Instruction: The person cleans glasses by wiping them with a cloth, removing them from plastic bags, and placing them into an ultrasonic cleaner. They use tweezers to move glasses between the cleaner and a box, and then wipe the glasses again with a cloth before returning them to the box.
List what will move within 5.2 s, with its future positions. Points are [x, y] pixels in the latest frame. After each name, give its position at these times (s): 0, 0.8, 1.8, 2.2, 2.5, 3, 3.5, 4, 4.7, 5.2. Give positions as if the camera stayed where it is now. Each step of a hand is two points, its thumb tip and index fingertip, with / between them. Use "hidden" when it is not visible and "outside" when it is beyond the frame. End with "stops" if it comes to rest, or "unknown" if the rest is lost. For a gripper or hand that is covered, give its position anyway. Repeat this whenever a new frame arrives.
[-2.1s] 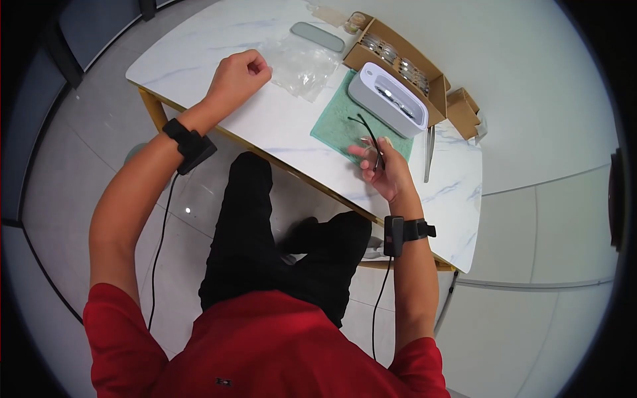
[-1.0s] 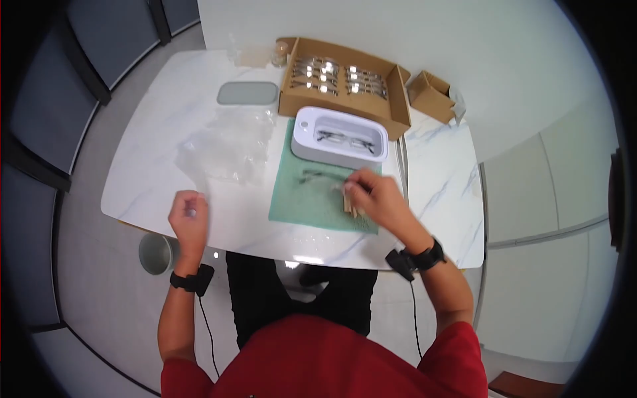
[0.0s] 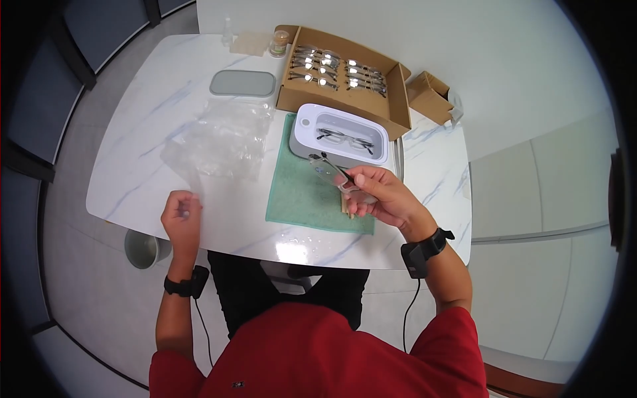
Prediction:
thin black-framed glasses: [339, 177] [360, 179] [317, 202] [317, 196] [323, 196] [320, 199] [318, 195] [318, 195] [364, 93] [367, 94]
right hand: [360, 175]/[342, 178] [369, 192]/[365, 187] [335, 204]/[324, 197] [319, 211]/[325, 196] [327, 205]/[334, 191] [331, 195]/[331, 189] [325, 201]/[323, 188] [336, 196]/[332, 190] [372, 95]/[371, 95] [379, 87]/[381, 82]

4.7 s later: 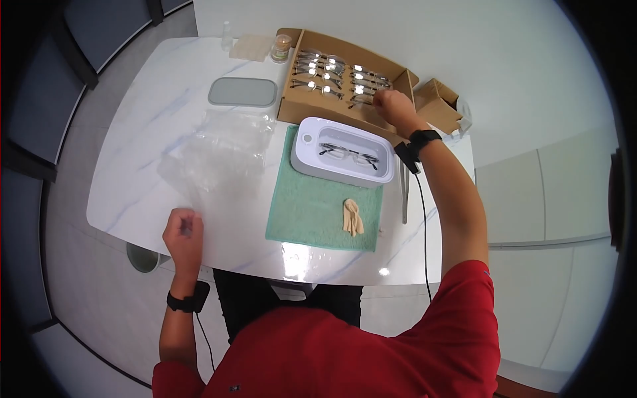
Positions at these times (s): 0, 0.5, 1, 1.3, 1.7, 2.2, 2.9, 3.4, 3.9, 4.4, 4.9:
thin black-framed glasses: [349, 155] [349, 155] [349, 155] [349, 155] [349, 155] [349, 155] [349, 155] [349, 155] [359, 143] [341, 185] [331, 207]
small beige wiping cloth: [352, 217] [352, 217] [352, 218] [356, 211] [372, 229] stops
long metal tweezers: [405, 190] [405, 190] [405, 190] [405, 190] [405, 190] [407, 177] [450, 190] [407, 194] [421, 192] [405, 228] [399, 240]
right hand: [378, 105]/[377, 104] [386, 99]/[388, 94] [356, 218]/[368, 207] [361, 221]/[365, 213] [384, 226]/[392, 216] [400, 194]/[413, 188] [450, 224]/[454, 212] [437, 219]/[436, 207] [447, 221]/[447, 209] [442, 258]/[440, 246] [436, 262]/[435, 250]

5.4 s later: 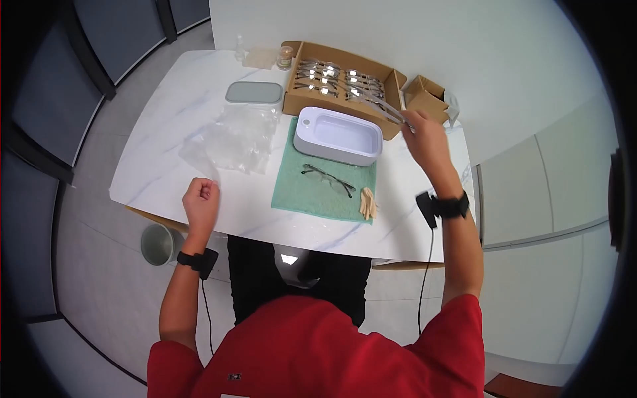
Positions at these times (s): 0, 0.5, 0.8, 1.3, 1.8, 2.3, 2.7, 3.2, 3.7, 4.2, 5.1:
thin dark-framed glasses: [317, 88] [317, 88] [317, 88] [328, 84] [319, 79] [315, 91] [316, 92] [316, 85] [337, 68] [344, 132] [340, 135]
long metal tweezers: [382, 107] [351, 93] [347, 91] [359, 92] [362, 93] [352, 98] [353, 98] [357, 96] [397, 96] [399, 153] [404, 159]
right hand: [404, 125]/[403, 116] [380, 108]/[378, 106] [376, 106]/[374, 104] [393, 109]/[390, 103] [392, 110]/[389, 103] [380, 111]/[379, 106] [383, 110]/[382, 108] [386, 110]/[384, 103] [433, 131]/[431, 122] [432, 173]/[430, 163] [410, 182]/[415, 179]

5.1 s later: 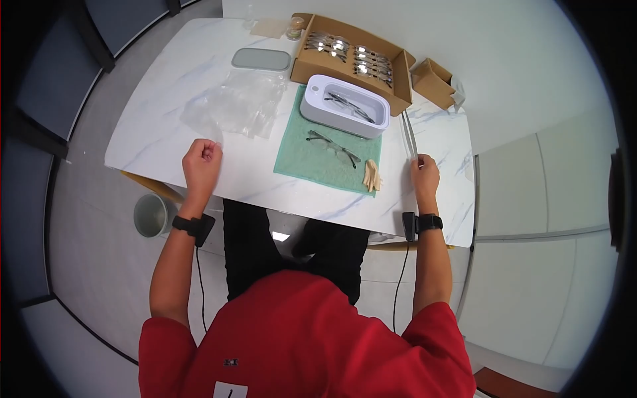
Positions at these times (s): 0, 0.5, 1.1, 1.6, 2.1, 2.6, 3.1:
long metal tweezers: [409, 136] [407, 140] [403, 139] [406, 150] stops
right hand: [414, 160]/[419, 157] [406, 162]/[414, 158] [396, 146]/[400, 140] [338, 156]/[338, 144] [339, 161]/[340, 147] [346, 158]/[348, 147] [336, 159]/[337, 151]

